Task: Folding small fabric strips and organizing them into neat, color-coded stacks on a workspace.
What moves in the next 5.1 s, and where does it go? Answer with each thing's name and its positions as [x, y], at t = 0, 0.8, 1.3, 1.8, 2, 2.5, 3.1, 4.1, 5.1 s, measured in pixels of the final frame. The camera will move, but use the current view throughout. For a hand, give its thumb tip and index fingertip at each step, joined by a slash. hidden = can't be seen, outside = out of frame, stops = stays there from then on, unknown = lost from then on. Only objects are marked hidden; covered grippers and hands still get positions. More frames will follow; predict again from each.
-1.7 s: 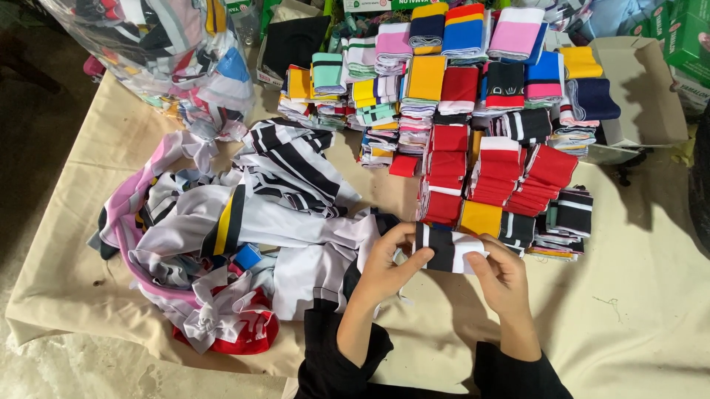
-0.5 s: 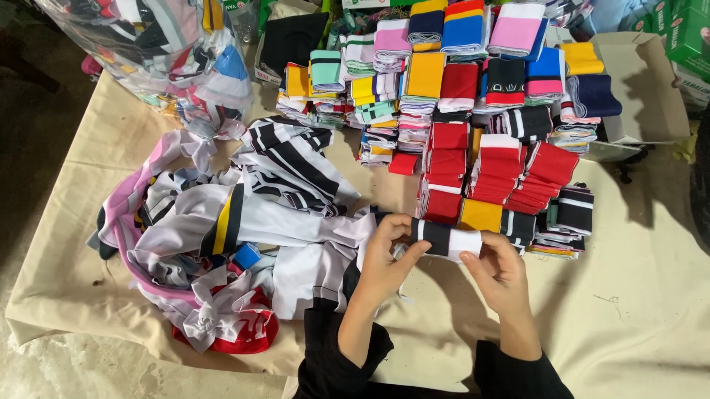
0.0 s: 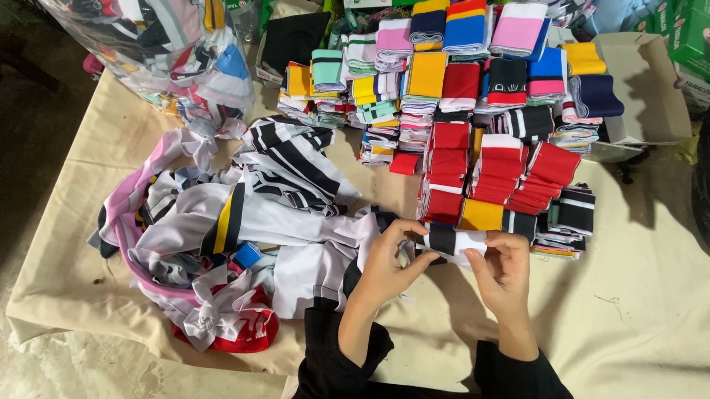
black and white striped fabric strip: [454, 243] [442, 250] [443, 247] [449, 245] [449, 262] [437, 270] [447, 260] stops
left hand: [437, 256]/[424, 235] [421, 240]/[427, 237] [417, 241]/[418, 240] [434, 258]/[430, 220] [434, 256]/[437, 230] [424, 238]/[434, 252] [434, 256]/[440, 237] [433, 240]/[438, 235] [425, 251]/[432, 245]
right hand: [471, 253]/[491, 248] [466, 248]/[463, 248] [456, 260]/[461, 232] [459, 259]/[456, 239] [464, 267]/[458, 267] [477, 255]/[464, 266] [479, 252]/[463, 273] [447, 269]/[448, 242] [466, 257]/[461, 248]

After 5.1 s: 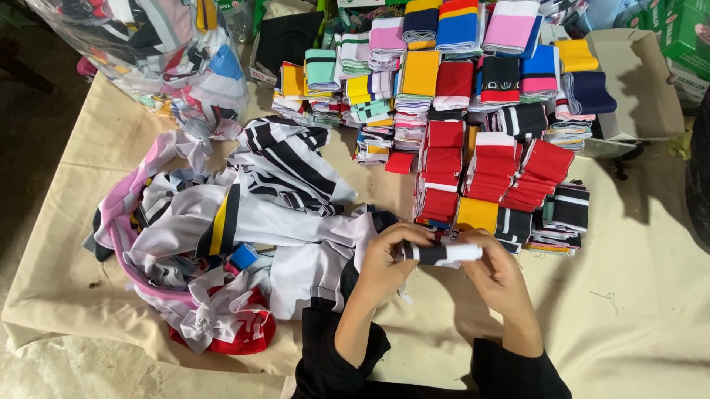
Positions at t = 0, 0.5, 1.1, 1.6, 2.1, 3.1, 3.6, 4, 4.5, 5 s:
black and white striped fabric strip: [442, 254] [441, 255] [434, 246] [447, 254] [451, 260] [437, 261] [437, 266] [469, 260] [490, 264] [510, 265]
left hand: [422, 249]/[429, 244] [408, 235]/[423, 237] [417, 235]/[427, 230] [433, 258]/[440, 238] [433, 256]/[436, 227] [432, 263]/[441, 233] [425, 259]/[428, 230] [417, 245]/[410, 221] stops
right hand: [464, 255]/[458, 246] [476, 249]/[467, 263] [468, 259]/[466, 223] [454, 265]/[468, 230] [468, 260]/[463, 251] [447, 268]/[443, 248] [452, 264]/[445, 257] [490, 261]/[487, 255] [509, 261]/[514, 256] [537, 264]/[541, 261]

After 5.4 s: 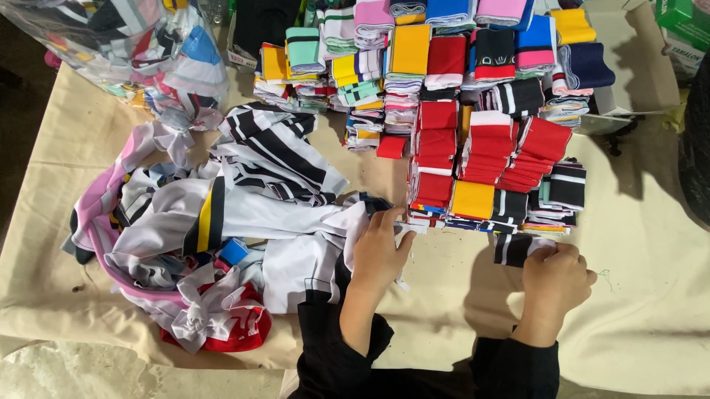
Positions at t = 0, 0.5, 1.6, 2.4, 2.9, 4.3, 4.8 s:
black and white striped fabric strip: [290, 152] [290, 152] [290, 152] [290, 152] [290, 152] [287, 159] [320, 188]
white fabric with black and yellow band: [244, 212] [244, 212] [248, 212] [249, 213] [248, 211] [258, 219] [258, 219]
left hand: [410, 233]/[402, 212] [413, 233]/[403, 212] [328, 220]/[318, 206] [333, 214]/[321, 201] [311, 221]/[279, 226] [336, 192]/[319, 182] [384, 221]/[393, 211]
right hand: [554, 253]/[556, 252] [489, 244]/[518, 245] [369, 247]/[374, 230] [427, 235]/[422, 240] [372, 272]/[369, 274] [375, 270]/[364, 270] [401, 253]/[396, 220]

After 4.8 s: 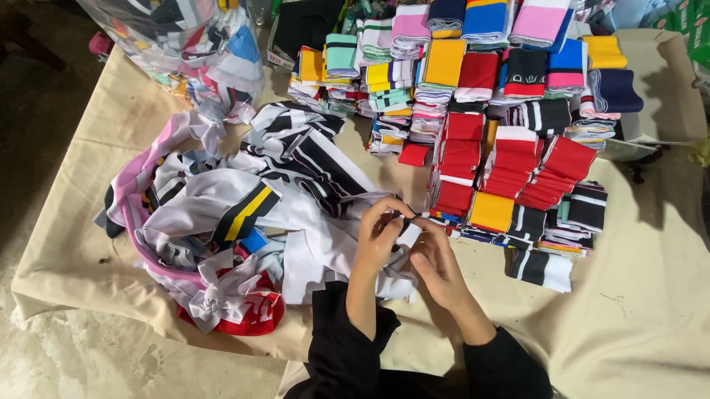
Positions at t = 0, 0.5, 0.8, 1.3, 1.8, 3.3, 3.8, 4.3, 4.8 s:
black and white striped fabric strip: [344, 183] [381, 210] [384, 205] [390, 202] [391, 201] [399, 211] [413, 225] [408, 234] [412, 242]
left hand: [402, 221]/[412, 213] [414, 255]/[419, 253] [403, 241]/[416, 261] [411, 270]/[411, 258] [416, 237]/[415, 223] [414, 239]/[424, 243] [399, 241]/[436, 231] [377, 188]/[380, 169] [400, 191]/[408, 175]
right hand: [415, 254]/[413, 221] [431, 244]/[430, 233] [425, 249]/[417, 233] [429, 245]/[427, 233] [426, 243]/[426, 231] [421, 250]/[420, 236] [444, 252]/[443, 249] [446, 266]/[445, 277] [434, 258]/[427, 246]

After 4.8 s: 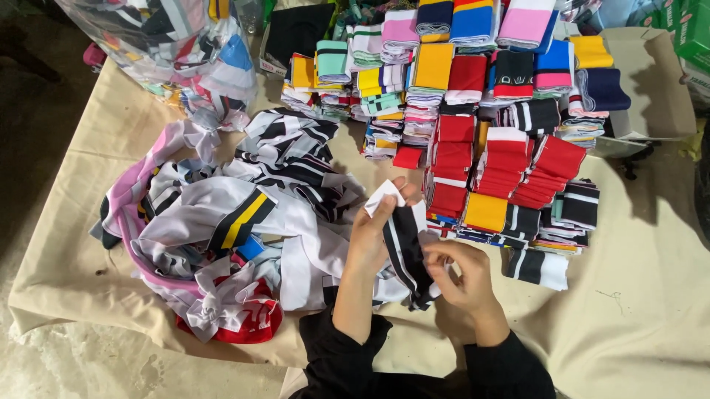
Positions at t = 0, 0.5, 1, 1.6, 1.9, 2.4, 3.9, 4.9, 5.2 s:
black and white striped fabric strip: [407, 246] [426, 260] [426, 271] [407, 248] [416, 260] [424, 253] [428, 257] [444, 264] [448, 262]
left hand: [394, 196]/[402, 179] [396, 204]/[421, 183] [397, 247]/[384, 199] [393, 251]/[374, 203] [411, 255]/[405, 192] [435, 223]/[434, 215] [415, 224]/[432, 215] [434, 249]/[433, 208] [433, 236]/[439, 227]
right hand: [430, 262]/[422, 250] [444, 239]/[449, 238] [472, 274]/[482, 275] [408, 262]/[409, 254] [436, 251]/[434, 250] [446, 249]/[447, 249] [439, 260]/[442, 263] [478, 252]/[461, 263] [474, 250]/[464, 242]

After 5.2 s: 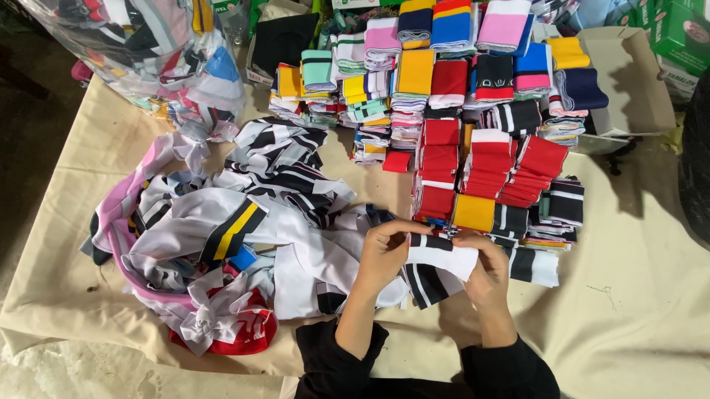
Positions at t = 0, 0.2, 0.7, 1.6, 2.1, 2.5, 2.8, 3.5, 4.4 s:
black and white striped fabric strip: [438, 264] [439, 261] [438, 261] [434, 249] [443, 244] [451, 246] [448, 258] [432, 244] [440, 249]
left hand: [422, 238]/[428, 230] [420, 237]/[427, 230] [425, 237]/[428, 228] [422, 231]/[426, 227] [435, 251]/[426, 207] [433, 254]/[424, 206] [426, 246]/[428, 212] [427, 231]/[430, 223] [424, 241]/[428, 221]
right hand: [464, 250]/[454, 243] [471, 249]/[459, 241] [469, 245]/[456, 241] [454, 258]/[449, 221] [452, 246]/[454, 225] [463, 244]/[459, 242] [457, 255]/[459, 263] [475, 244]/[461, 219] [457, 243]/[446, 247]

